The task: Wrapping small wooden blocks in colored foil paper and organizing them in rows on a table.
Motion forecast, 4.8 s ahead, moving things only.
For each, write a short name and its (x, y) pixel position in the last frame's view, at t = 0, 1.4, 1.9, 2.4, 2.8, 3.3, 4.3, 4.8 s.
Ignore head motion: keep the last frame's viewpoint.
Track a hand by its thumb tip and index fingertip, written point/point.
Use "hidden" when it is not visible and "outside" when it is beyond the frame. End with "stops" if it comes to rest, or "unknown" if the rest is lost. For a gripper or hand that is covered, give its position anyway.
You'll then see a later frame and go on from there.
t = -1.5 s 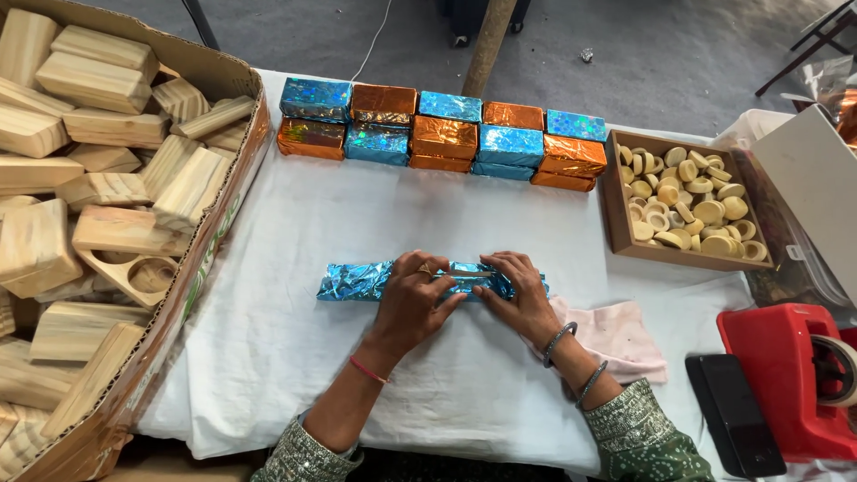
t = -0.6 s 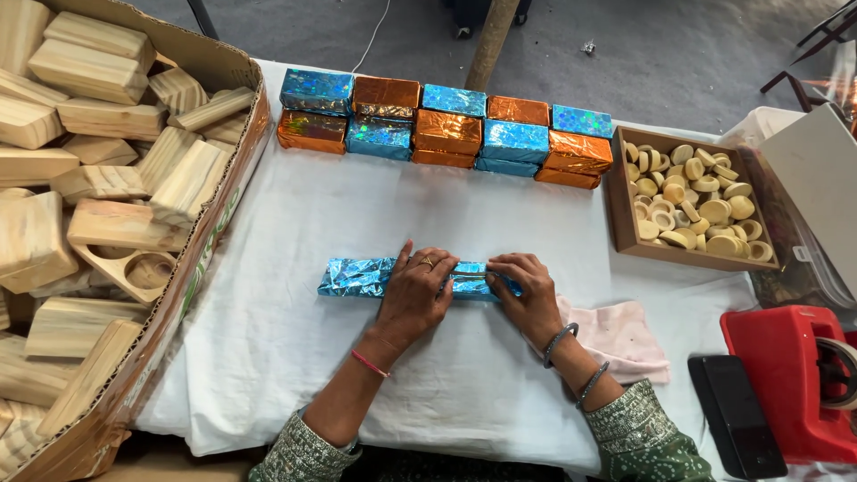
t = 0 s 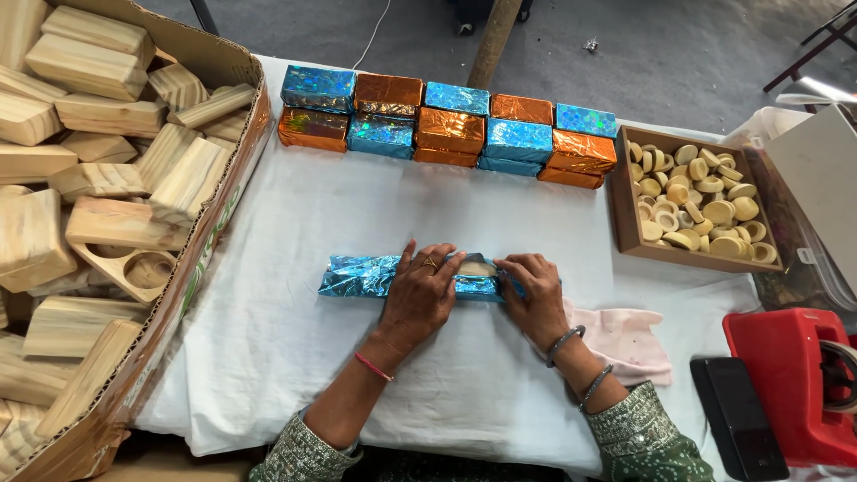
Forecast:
left hand: (454, 284)/(462, 252) (454, 275)/(465, 271) (456, 265)/(462, 258) (459, 267)/(459, 266) (457, 267)/(456, 266) (447, 264)/(448, 261) (465, 295)/(460, 266) (448, 270)/(452, 254)
right hand: (504, 284)/(496, 261) (493, 291)/(492, 281) (475, 287)/(471, 241) (476, 286)/(472, 259) (479, 272)/(476, 260) (486, 265)/(476, 258) (491, 275)/(467, 265) (496, 279)/(469, 269)

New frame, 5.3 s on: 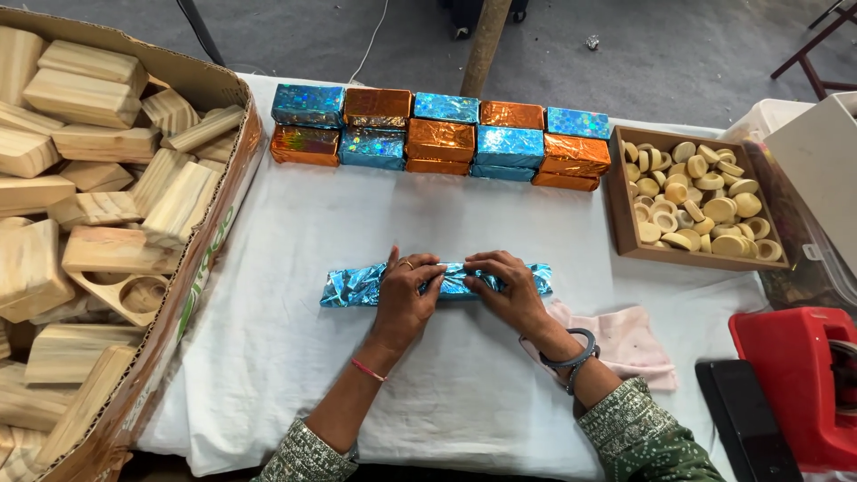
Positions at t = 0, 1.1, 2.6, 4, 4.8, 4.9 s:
right hand: (466, 283)/(466, 263) (511, 281)/(499, 275) outside outside outside outside

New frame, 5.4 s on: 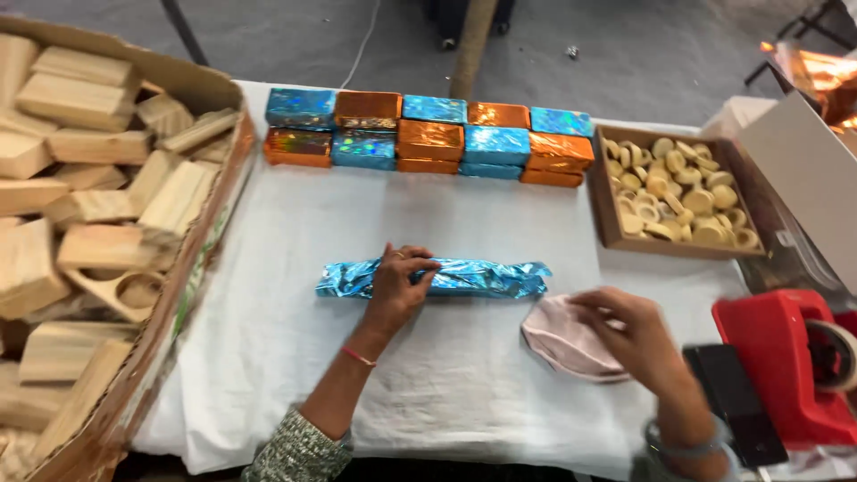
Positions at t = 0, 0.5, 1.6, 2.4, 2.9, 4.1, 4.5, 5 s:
wooden block in blue foil sheet: (434, 278) (420, 282) (425, 281) (427, 281) (433, 275) (439, 265) (442, 266) (446, 266)
piece of clear tape: (568, 303) (436, 269) (440, 263) hidden hidden hidden hidden hidden
left hand: (435, 271)/(438, 266) (425, 277)/(430, 272) (433, 276)/(439, 272) (437, 273)/(440, 267) (432, 267)/(436, 248) (405, 272)/(399, 251) (396, 263)/(392, 259) (398, 261)/(398, 259)
right hand: (582, 314)/(574, 302) (451, 276)/(445, 273) (443, 279)/(456, 255) (464, 305)/(459, 253) (471, 290)/(465, 247) (425, 282)/(421, 255) (424, 268)/(423, 245) (470, 236)/(468, 224)

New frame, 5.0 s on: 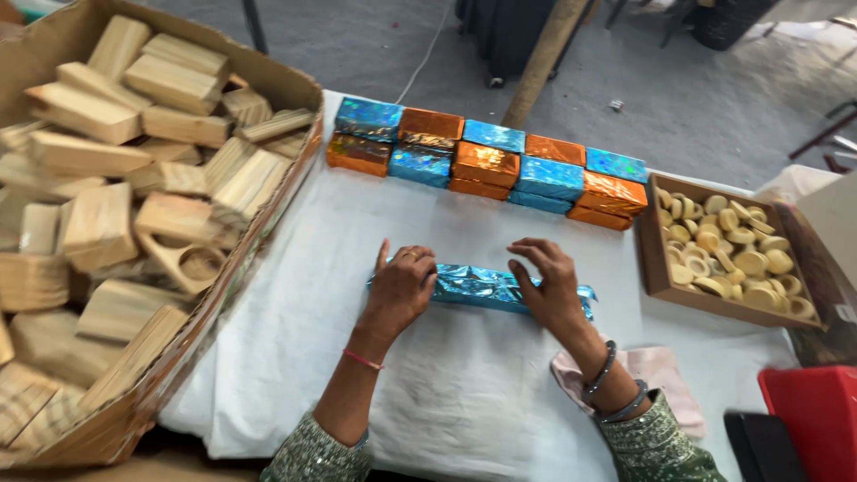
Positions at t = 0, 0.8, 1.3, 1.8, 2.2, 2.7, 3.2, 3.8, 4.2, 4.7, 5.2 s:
wooden block in blue foil sheet: (482, 288) (475, 286) (472, 286) (472, 285) (471, 285) (468, 286) (469, 283) (468, 281) (459, 281) (456, 281) (451, 283)
left hand: (435, 277)/(436, 275) (531, 310)/(537, 272) (536, 296)/(538, 275) (537, 301)/(536, 277) (535, 298)/(533, 278) (534, 298)/(531, 278) (536, 298)/(533, 277) (536, 304)/(542, 257) (534, 305)/(538, 244) (515, 247)/(513, 225) (529, 259)/(515, 235)
right hand: (510, 261)/(509, 249) (553, 311)/(546, 292) (536, 307)/(538, 295) (541, 297)/(541, 286) (538, 302)/(543, 294) (538, 298)/(560, 283) (546, 291)/(558, 289) (552, 282)/(558, 271) (543, 275)/(545, 258) (526, 272)/(538, 254) (530, 282)/(533, 259)

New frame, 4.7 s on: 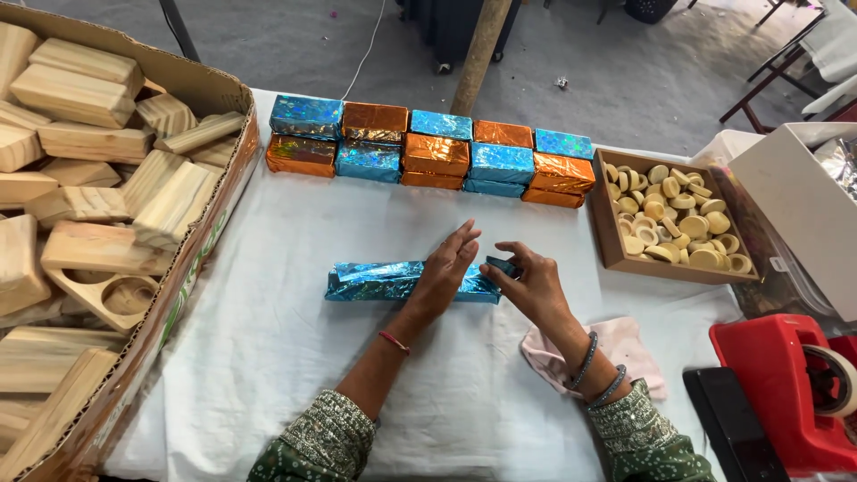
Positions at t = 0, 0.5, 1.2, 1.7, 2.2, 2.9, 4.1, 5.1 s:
wooden block in blue foil sheet: (416, 283) (412, 285) (404, 291) (406, 279) (402, 282) stops
left hand: (472, 242)/(470, 219) (487, 254)/(472, 230) (454, 264)/(453, 225) (463, 274)/(467, 232) (458, 272)/(464, 232) (460, 262)/(451, 233) (453, 282)/(454, 249) (452, 296)/(456, 268)
right hand: (486, 266)/(497, 247) (492, 276)/(493, 252) (502, 267)/(497, 252) (485, 277)/(479, 278) (487, 278)/(480, 271) (473, 287)/(462, 271) (470, 287)/(461, 271) (460, 298)/(452, 275)

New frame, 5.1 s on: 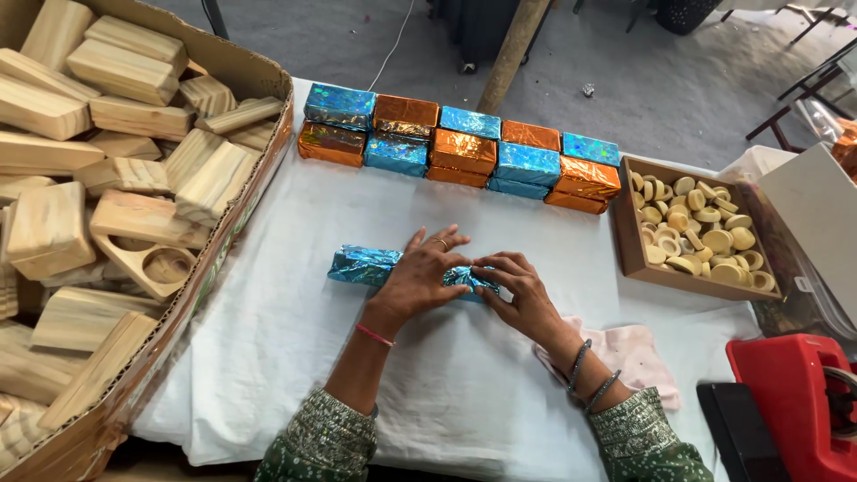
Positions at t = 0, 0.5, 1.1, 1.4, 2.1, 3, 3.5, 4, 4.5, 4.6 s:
left hand: (469, 289)/(474, 262) (469, 275)/(464, 274) (462, 280)/(462, 268) (462, 281)/(459, 263) (460, 285)/(445, 244) (445, 280)/(436, 233) (410, 268)/(411, 260) (401, 272)/(401, 260) (406, 267)/(396, 239) (406, 275)/(403, 243)
right hand: (477, 291)/(471, 269) (477, 288)/(474, 272) (483, 292)/(478, 275) (467, 276)/(463, 260) (476, 238)/(474, 221) (458, 281)/(449, 272) (448, 280)/(422, 260) (444, 285)/(409, 262) (442, 285)/(411, 276) (442, 285)/(411, 276)

